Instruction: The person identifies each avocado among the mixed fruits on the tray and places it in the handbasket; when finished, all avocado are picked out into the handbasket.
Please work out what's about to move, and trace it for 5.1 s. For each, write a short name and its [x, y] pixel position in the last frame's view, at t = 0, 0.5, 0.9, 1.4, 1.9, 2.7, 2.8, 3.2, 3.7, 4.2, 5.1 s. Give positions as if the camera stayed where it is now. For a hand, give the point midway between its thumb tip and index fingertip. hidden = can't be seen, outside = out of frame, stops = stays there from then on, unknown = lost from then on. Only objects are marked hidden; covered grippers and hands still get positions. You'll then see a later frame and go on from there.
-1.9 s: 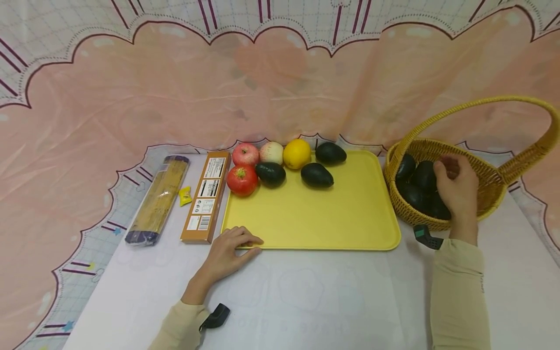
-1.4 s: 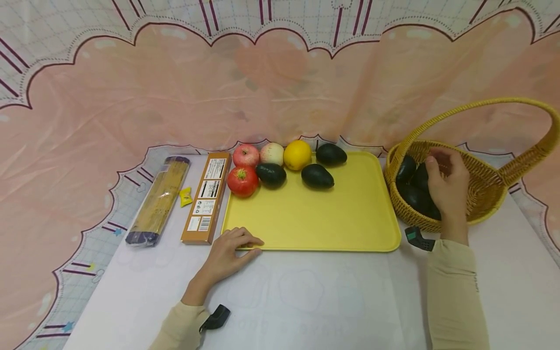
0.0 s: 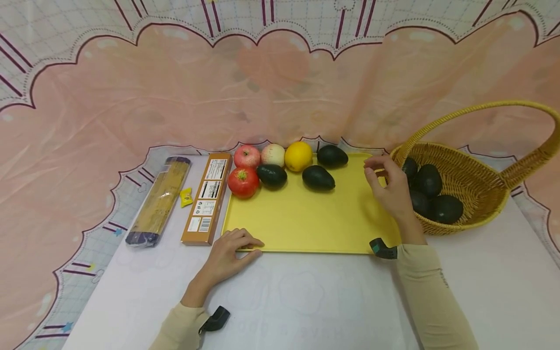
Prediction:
dark green avocado: [318, 178] [318, 178] [318, 178] [316, 184] [323, 186] [344, 185] [347, 185] [364, 184] [389, 182] [405, 185] [433, 178]
right hand: [359, 168] [325, 179] [315, 177] [309, 183] [316, 185] [335, 184] [339, 184] [356, 181] [379, 179] [395, 183] [428, 174]

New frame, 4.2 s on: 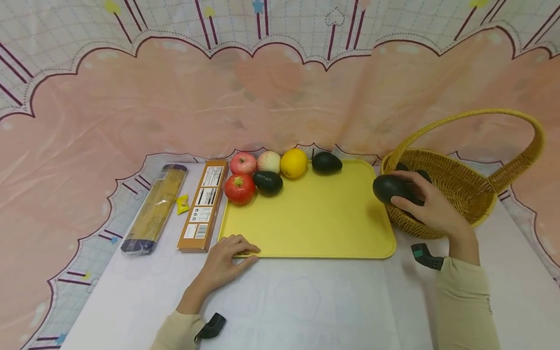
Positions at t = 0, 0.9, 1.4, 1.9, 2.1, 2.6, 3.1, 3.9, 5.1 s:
dark green avocado: [396, 190] [423, 182] [433, 181] [441, 179] [445, 178] [448, 179] [448, 180] [444, 184] [441, 187]
right hand: [387, 187] [418, 178] [432, 173] [438, 172] [442, 172] [448, 175] [448, 177] [444, 181] unknown

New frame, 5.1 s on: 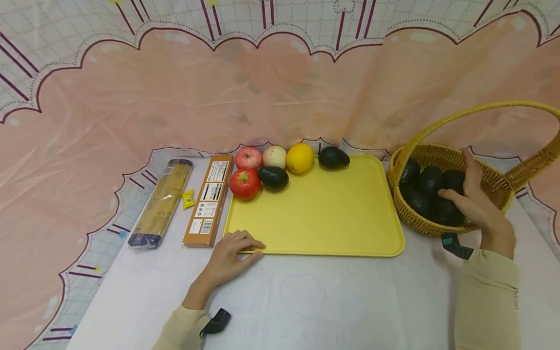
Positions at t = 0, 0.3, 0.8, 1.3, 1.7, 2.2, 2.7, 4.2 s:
dark green avocado: [273, 177] [273, 177] [273, 177] [273, 177] [273, 177] [273, 177] [272, 177] [289, 190]

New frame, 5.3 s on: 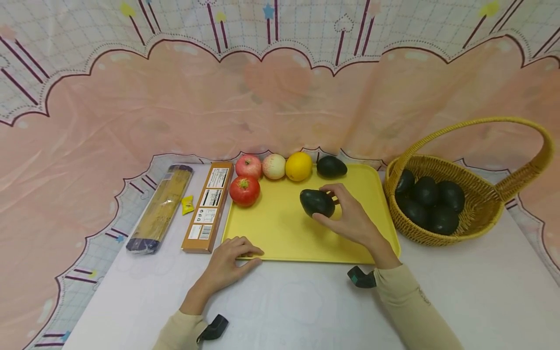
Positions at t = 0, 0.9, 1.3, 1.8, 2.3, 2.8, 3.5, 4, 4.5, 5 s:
dark green avocado: [317, 203] [352, 204] [376, 200] [401, 195] [423, 193] [443, 193] [464, 196] [469, 200] [468, 202] [465, 207]
right hand: [310, 204] [346, 204] [371, 199] [399, 194] [423, 190] [440, 190] [462, 188] [468, 191] [462, 192] unknown

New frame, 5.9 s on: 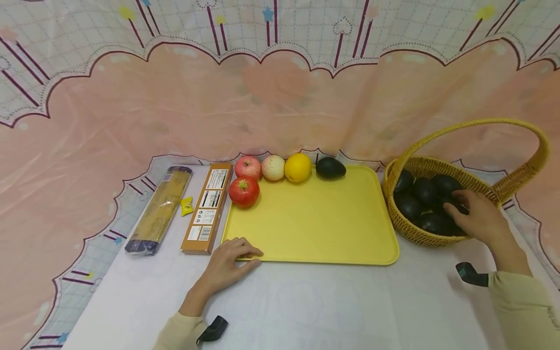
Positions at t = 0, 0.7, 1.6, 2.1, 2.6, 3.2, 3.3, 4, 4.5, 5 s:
right hand: [442, 200] [417, 198] [385, 203] [368, 201] [357, 193] [345, 179] [342, 176] [323, 162] stops

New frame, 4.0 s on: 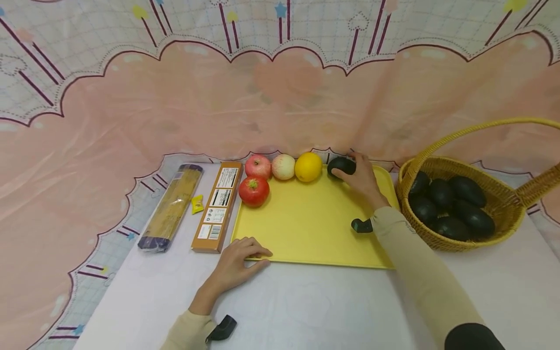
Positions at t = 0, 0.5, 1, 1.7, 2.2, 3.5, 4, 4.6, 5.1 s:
dark green avocado: [341, 168] [339, 170] [343, 169] [355, 177] [368, 181] [416, 194] [429, 192] [452, 181] [457, 171]
right hand: [335, 162] [332, 163] [335, 164] [343, 171] [357, 177] [405, 191] [416, 186] [442, 169] [447, 161]

